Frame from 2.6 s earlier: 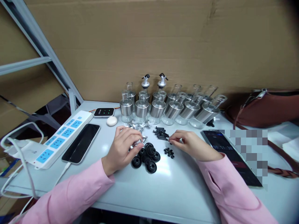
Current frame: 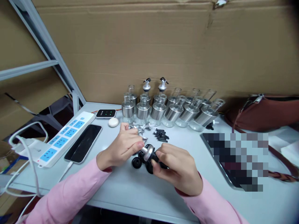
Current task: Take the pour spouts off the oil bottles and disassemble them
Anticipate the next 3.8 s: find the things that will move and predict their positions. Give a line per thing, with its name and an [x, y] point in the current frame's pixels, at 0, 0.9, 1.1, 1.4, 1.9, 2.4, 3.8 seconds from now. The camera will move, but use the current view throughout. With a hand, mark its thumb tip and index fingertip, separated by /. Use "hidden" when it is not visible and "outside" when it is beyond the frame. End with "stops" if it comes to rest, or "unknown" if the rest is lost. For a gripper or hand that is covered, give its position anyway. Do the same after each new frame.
silver pour spout: [148, 152] [127, 127] [128, 128] [130, 129] [131, 130] hidden hidden
black rubber stopper: [153, 157] [159, 141] [152, 150] [152, 152] [164, 148] [158, 149] hidden
glass oil bottle with steel sleeve: [161, 101] [161, 101] [161, 101] [161, 101] [161, 101] [161, 101] [243, 131]
left hand: [143, 143]/[136, 152] [130, 127]/[130, 124] [131, 128]/[132, 126] [133, 129]/[134, 127] [132, 129]/[134, 127] [131, 128]/[133, 127] [135, 132]/[138, 129]
right hand: [154, 158]/[159, 169] [162, 144]/[158, 139] [156, 151]/[149, 148] [158, 158]/[156, 153] [166, 147]/[163, 147] [159, 144]/[155, 148] [298, 107]/[269, 98]

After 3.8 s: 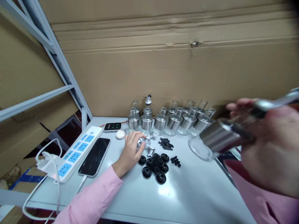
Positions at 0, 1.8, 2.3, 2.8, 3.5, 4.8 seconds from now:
glass oil bottle with steel sleeve: [224, 134] [166, 121] [158, 119] [161, 115] stops
silver pour spout: [276, 105] [147, 154] [145, 151] [146, 150] [153, 158] [153, 161]
black rubber stopper: [257, 112] hidden hidden hidden [148, 163] hidden
small black spout lever: hidden [150, 152] [151, 148] [153, 150] [157, 153] hidden
left hand: [143, 142]/[146, 139] [148, 155]/[144, 161] [149, 150]/[147, 151] [151, 152]/[149, 145] [161, 165]/[151, 159] [160, 163]/[152, 161]
right hand: [253, 116]/[237, 110] [169, 114]/[170, 106] [159, 112]/[160, 107] [159, 119]/[160, 109] [157, 159]/[157, 149] [155, 163]/[159, 162]

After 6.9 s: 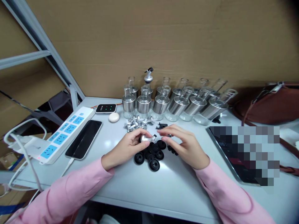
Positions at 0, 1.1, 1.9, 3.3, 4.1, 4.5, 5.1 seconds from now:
silver pour spout: [148, 139] [136, 134] [141, 133] [147, 137] [151, 154] [151, 156] [152, 152]
black rubber stopper: hidden [134, 144] hidden hidden [158, 154] [156, 159] [158, 154]
small black spout lever: [155, 136] [179, 126] [170, 134] hidden hidden hidden hidden
left hand: [150, 141]/[151, 137] [138, 129]/[138, 137] [146, 134]/[143, 135] [148, 139]/[146, 136] [151, 155]/[143, 158] [151, 152]/[142, 159] [151, 153]/[141, 154]
right hand: [164, 136]/[160, 134] [180, 127]/[181, 133] [170, 137]/[174, 137] [169, 133]/[167, 137] [155, 156]/[163, 157] [158, 161]/[158, 163] [155, 154]/[163, 155]

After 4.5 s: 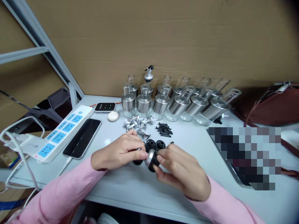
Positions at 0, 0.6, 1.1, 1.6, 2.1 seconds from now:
silver pour spout: [149, 157] [150, 154] [147, 160] [120, 126] [130, 124]
black rubber stopper: [155, 161] [157, 156] [154, 163] [168, 160] [154, 145]
left hand: [149, 154]/[141, 160] [150, 155]/[140, 155] [148, 155]/[134, 161] [125, 121]/[116, 137] [133, 126]/[134, 124]
right hand: [156, 163]/[157, 165] [153, 156]/[163, 156] [154, 167]/[156, 175] [171, 159]/[162, 156] [160, 150]/[157, 146]

